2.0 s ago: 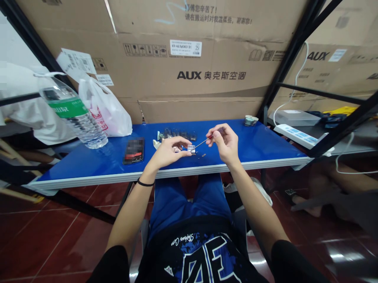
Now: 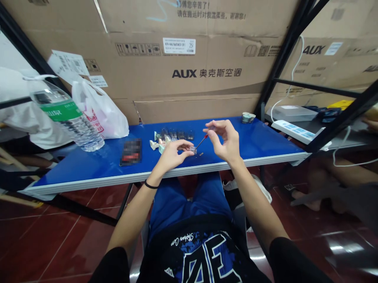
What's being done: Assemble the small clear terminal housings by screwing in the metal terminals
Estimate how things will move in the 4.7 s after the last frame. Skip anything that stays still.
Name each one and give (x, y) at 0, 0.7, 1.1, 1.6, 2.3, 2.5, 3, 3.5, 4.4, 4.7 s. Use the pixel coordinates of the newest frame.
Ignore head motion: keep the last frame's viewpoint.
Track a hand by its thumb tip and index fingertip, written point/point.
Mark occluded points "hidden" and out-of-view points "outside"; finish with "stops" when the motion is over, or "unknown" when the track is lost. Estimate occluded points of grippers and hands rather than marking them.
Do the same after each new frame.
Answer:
right hand: (208, 132)/(212, 128) (204, 134)/(213, 137) (210, 130)/(216, 135) (210, 131)/(218, 136) (208, 131)/(217, 134) (211, 131)/(215, 131) (209, 132)/(219, 138) (211, 133)/(219, 136) (211, 134)/(216, 132) (212, 134)/(215, 130)

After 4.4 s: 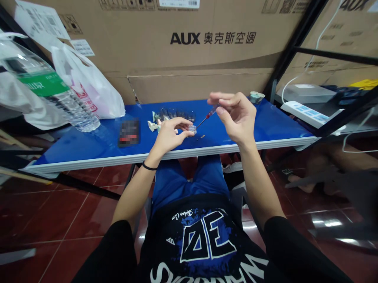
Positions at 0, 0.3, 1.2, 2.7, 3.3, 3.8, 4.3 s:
small clear terminal housing: (193, 129) (192, 130) (191, 130) (193, 133) (201, 143) stops
left hand: (193, 134)/(193, 127) (194, 134)/(193, 127) (191, 133)/(191, 127) (195, 136)/(194, 130) (201, 146)/(200, 139) (204, 143)/(199, 141) (205, 143)/(200, 142)
right hand: (214, 111)/(219, 110) (215, 112)/(219, 108) (211, 117)/(215, 116) (213, 109)/(223, 112) (217, 103)/(223, 106) (215, 103)/(221, 97) (218, 103)/(219, 96)

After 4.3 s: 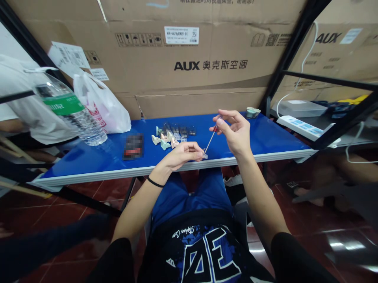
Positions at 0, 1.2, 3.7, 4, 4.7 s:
red-handled small screwdriver: (213, 134) (220, 128) (200, 137) stops
small clear terminal housing: (204, 156) (200, 150) (168, 135) (168, 134) (171, 138)
left hand: (206, 157)/(201, 155) (200, 157)/(196, 148) (170, 140)/(166, 131) (172, 140)/(168, 131) (175, 143)/(171, 135)
right hand: (217, 121)/(218, 114) (226, 115)/(229, 110) (206, 167)/(205, 164) (191, 191)/(189, 189) (199, 212)/(190, 208)

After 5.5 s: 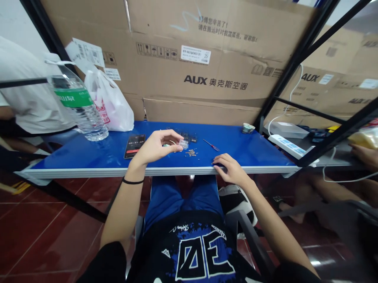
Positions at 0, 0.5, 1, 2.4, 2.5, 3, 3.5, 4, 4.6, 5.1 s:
small clear terminal housing: (184, 144) (184, 145) (191, 152) (192, 153) (192, 153) (192, 154) (194, 154) (196, 155) stops
left hand: (186, 149)/(183, 141) (185, 149)/(184, 142) (191, 158)/(191, 147) (195, 160)/(192, 148) (195, 161)/(193, 148) (195, 161)/(194, 150) (196, 157)/(196, 153) (197, 160)/(197, 155) stops
right hand: (215, 166)/(211, 165) (217, 171)/(215, 172) (201, 158)/(204, 155) (206, 155)/(195, 153) (205, 157)/(194, 155) (203, 160)/(191, 158) (201, 160)/(190, 157) (206, 158)/(202, 155) (207, 160)/(203, 164) (206, 164)/(201, 167)

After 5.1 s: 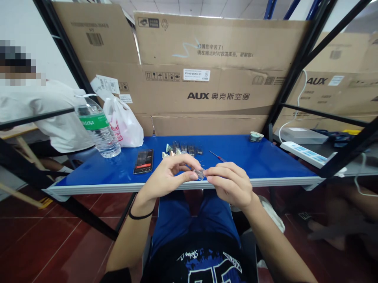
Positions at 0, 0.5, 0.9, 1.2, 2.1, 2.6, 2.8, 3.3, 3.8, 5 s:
red-handled small screwdriver: (217, 156) (217, 156) (217, 156) (217, 156) (219, 157) (230, 152) (219, 157) (213, 162) (218, 157) (216, 157)
small clear terminal housing: (200, 174) (201, 176) (201, 178) (201, 180) (196, 162) (196, 167) (196, 166) (196, 166) (197, 166) (199, 169)
left hand: (201, 177)/(201, 172) (202, 177)/(202, 175) (202, 181)/(201, 177) (202, 183)/(202, 177) (195, 163)/(195, 161) (197, 173)/(196, 169) (196, 172)/(196, 169) (197, 172)/(194, 168) (198, 170)/(196, 168) (200, 171)/(201, 171)
right hand: (210, 179)/(204, 184) (208, 178)/(208, 179) (205, 184)/(203, 179) (205, 181)/(203, 177) (223, 159)/(224, 159) (236, 140)/(235, 144) (224, 145)/(223, 150) (215, 150)/(216, 155) (222, 147)/(221, 151) (218, 149)/(219, 151)

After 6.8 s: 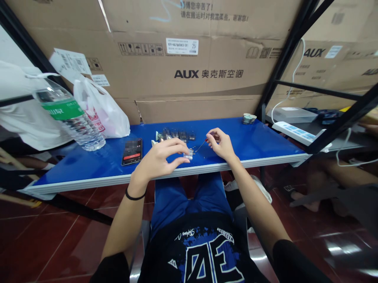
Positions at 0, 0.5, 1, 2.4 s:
red-handled small screwdriver: (205, 141) (210, 139) (212, 139) (209, 141)
right hand: (207, 135)/(208, 137) (215, 130)/(216, 132) (221, 129)/(222, 131) (213, 134)/(217, 135)

